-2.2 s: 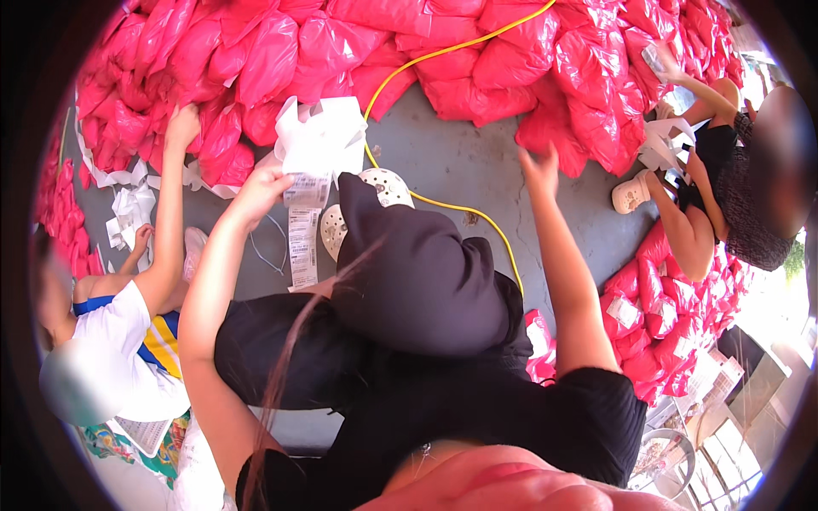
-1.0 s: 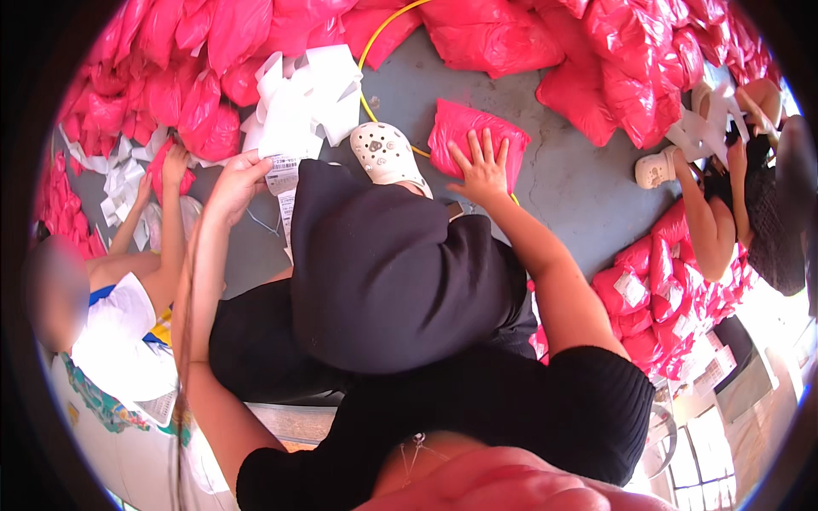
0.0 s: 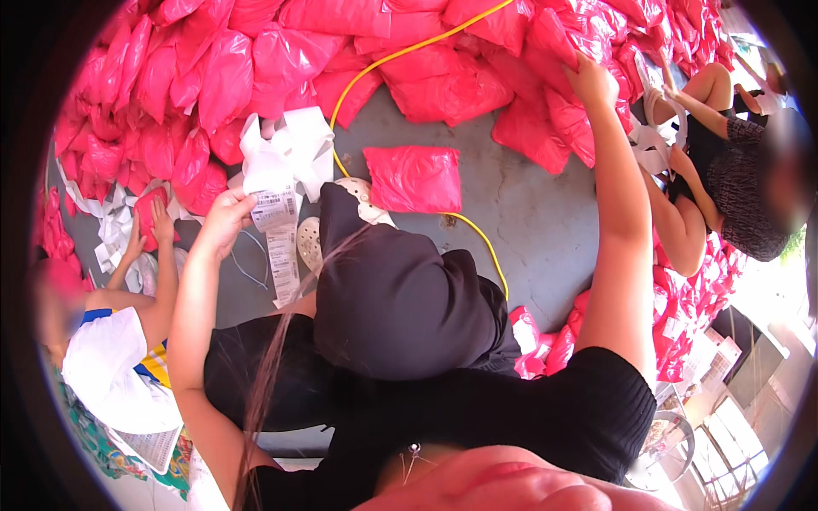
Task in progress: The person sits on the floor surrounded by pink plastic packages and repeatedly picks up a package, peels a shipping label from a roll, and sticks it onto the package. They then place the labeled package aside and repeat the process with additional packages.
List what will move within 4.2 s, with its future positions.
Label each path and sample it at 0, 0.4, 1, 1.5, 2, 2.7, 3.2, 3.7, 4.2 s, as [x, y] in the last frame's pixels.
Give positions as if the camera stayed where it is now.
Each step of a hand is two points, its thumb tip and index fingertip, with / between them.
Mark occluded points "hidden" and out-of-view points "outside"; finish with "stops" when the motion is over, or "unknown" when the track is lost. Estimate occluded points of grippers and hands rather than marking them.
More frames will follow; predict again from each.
strip of shipping labels: [275, 208] [268, 214] [270, 221] [268, 220] [267, 165] [256, 183] [269, 179] [266, 261] [274, 238]
pink plastic package: [565, 49] [502, 194] [475, 223] stops
pink plastic package: [578, 121] [578, 121] [578, 121] [546, 160] [462, 162] stops
white shipping label: hidden hidden hidden hidden hidden hidden hidden [497, 109] [483, 148]
left hand: [252, 197]/[263, 195] [248, 197]/[260, 193] [248, 205]/[260, 201] [247, 206]/[259, 202] [229, 146]/[243, 130] [269, 196]/[274, 187] [286, 205]/[293, 197] [264, 248]/[273, 247] [272, 239]/[281, 239]
right hand: [561, 71]/[567, 54] [494, 243]/[495, 213] [524, 160]/[545, 138] [561, 150]/[547, 125] [327, 189]/[322, 157] [271, 187]/[268, 173] [287, 186]/[287, 181] [529, 130]/[532, 128] [494, 170]/[502, 169]

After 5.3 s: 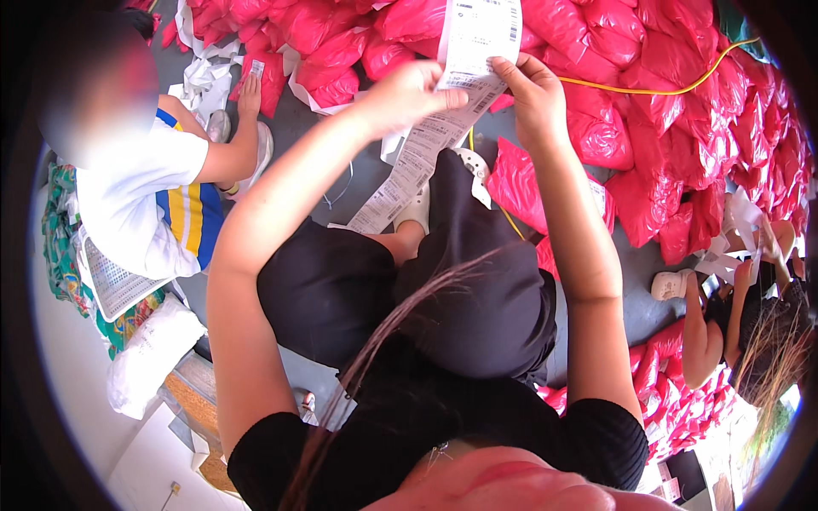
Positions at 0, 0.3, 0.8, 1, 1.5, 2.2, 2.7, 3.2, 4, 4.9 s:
strip of shipping labels: [470, 79] [474, 83] [469, 74] [460, 112] [367, 173] [387, 152] [464, 86] [451, 71] [431, 120] [424, 122]
pink plastic package: [548, 255] [548, 255] [548, 255] [548, 255] [548, 255] [548, 255] [548, 255] [548, 255] [548, 255] [579, 257]
white shipping label: hidden hidden hidden hidden [543, 164] [524, 168] [525, 181] stops
white shipping label: hidden hidden hidden hidden hidden hidden hidden hidden [642, 248] [573, 258]
left hand: [464, 95]/[468, 89] [468, 97]/[475, 92] [469, 99]/[472, 102] [452, 99]/[457, 102] [369, 159]/[376, 165] [384, 137]/[394, 141] [448, 28]/[473, 27] [468, 102]/[468, 104] [379, 160]/[388, 159] [374, 153]/[382, 154]
right hand: [497, 60]/[493, 56] [488, 88]/[494, 75] [483, 86]/[486, 82] [534, 69]/[529, 73] [537, 190]/[539, 186] [500, 179]/[507, 153] [489, 89]/[512, 63] [481, 95]/[485, 82] [634, 272]/[638, 268] [587, 260]/[595, 259]

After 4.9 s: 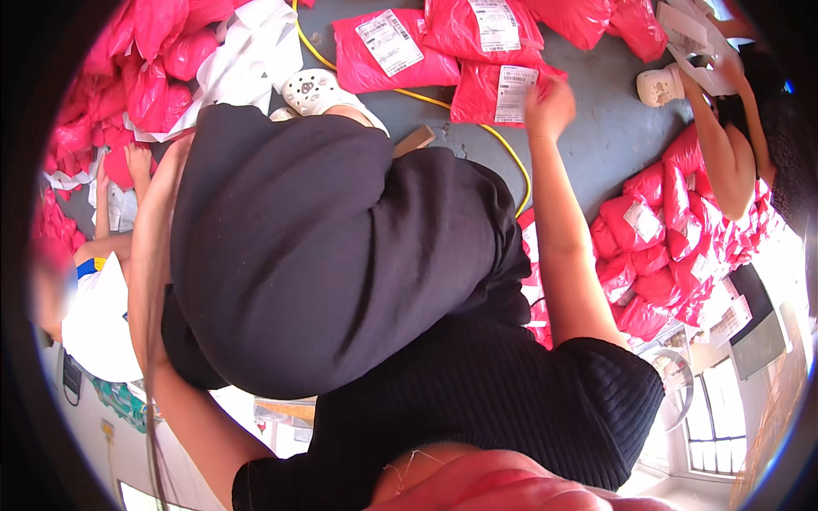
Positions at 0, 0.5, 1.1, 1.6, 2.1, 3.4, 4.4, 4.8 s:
strip of shipping labels: [236, 77] [237, 67] [233, 79] [229, 89] [221, 89] [243, 85] [244, 60] [217, 66]
pink plastic package: [390, 51] [390, 51] [390, 51] [390, 51] [390, 51] [390, 51] [715, 298] hidden
pink plastic package: [505, 93] [530, 115] [529, 114] [523, 113] [496, 113] hidden hidden hidden
pink plastic package: [483, 26] [483, 26] [483, 26] [483, 26] [483, 26] [732, 298] hidden hidden
white shipping label: [495, 23] [495, 23] [495, 23] [495, 23] [495, 23] [741, 287] hidden hidden
white shipping label: [389, 42] [389, 42] [389, 42] [389, 42] [389, 42] [389, 42] [730, 305] hidden
white shipping label: [515, 95] [541, 127] [539, 108] [534, 118] [510, 126] hidden hidden hidden
left hand: [212, 143]/[222, 136] [208, 135]/[219, 126] [207, 144]/[219, 133] [210, 142]/[221, 134] [212, 127]/[226, 109] [227, 85]/[239, 80] [229, 45]/[246, 32] [213, 60]/[229, 44]
right hand: [535, 90]/[545, 85] [573, 142]/[585, 136] [512, 100]/[545, 81] [545, 97]/[569, 90] [513, 109]/[527, 112] [743, 303]/[744, 302] [714, 305]/[711, 291] [608, 196]/[606, 189]

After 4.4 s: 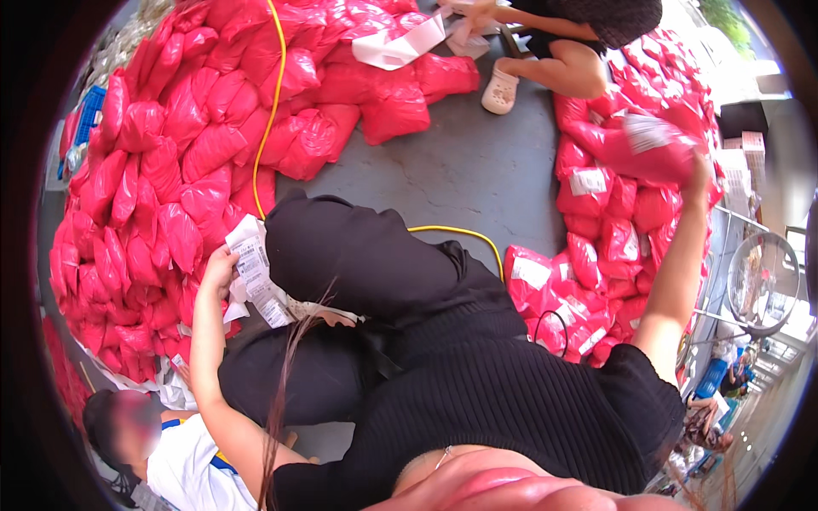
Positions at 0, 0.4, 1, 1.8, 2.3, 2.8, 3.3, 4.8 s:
strip of shipping labels: [252, 262] [237, 268] [245, 286] [254, 289] [255, 299] [253, 298] [251, 296] [252, 288]
pink plastic package: [313, 138] [313, 138] [313, 138] [298, 148] [330, 185] [296, 194] [297, 187] [292, 203]
left hand: [238, 255]/[244, 244] [233, 265]/[238, 254] [226, 285]/[229, 279] [238, 288]/[243, 281] [238, 301]/[242, 292] [234, 302]/[239, 294] [234, 300]/[239, 291] [232, 287]/[238, 281]
right hand: [663, 154]/[653, 152] [525, 193]/[522, 190] [307, 69]/[314, 71] [322, 142]/[332, 110] [363, 176]/[374, 175] [325, 195]/[319, 178] [332, 214]/[302, 190] [428, 137]/[436, 127]

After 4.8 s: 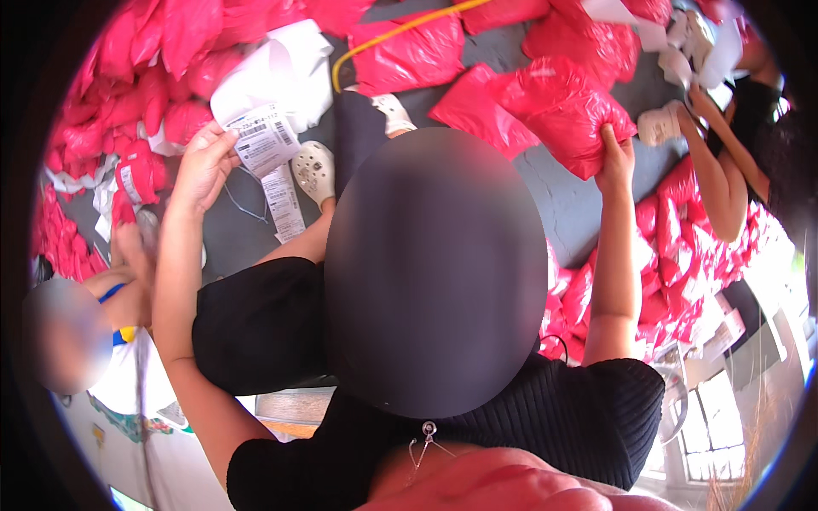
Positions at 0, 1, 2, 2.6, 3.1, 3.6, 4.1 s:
strip of shipping labels: [262, 138] [299, 35] [345, 15] [248, 179] [280, 145] [283, 149] [287, 135]
pink plastic package: [565, 110] [545, 137] stops
white shipping label: hidden hidden hidden [424, 23] [460, 36] [420, 53] [412, 42]
left hand: [233, 127]/[245, 119] [275, 12]/outside [372, 43]/[379, 36] [227, 167]/[239, 156] [260, 130]/[276, 117] [262, 144]/[275, 129] [268, 125]/[280, 107]
right hand: [598, 119]/[607, 112] [452, 65]/[464, 35] [382, 21]/[384, 17] [484, 38]/[485, 35] [475, 64]/[479, 61] [419, 97]/[420, 73] [397, 60]/[399, 34]

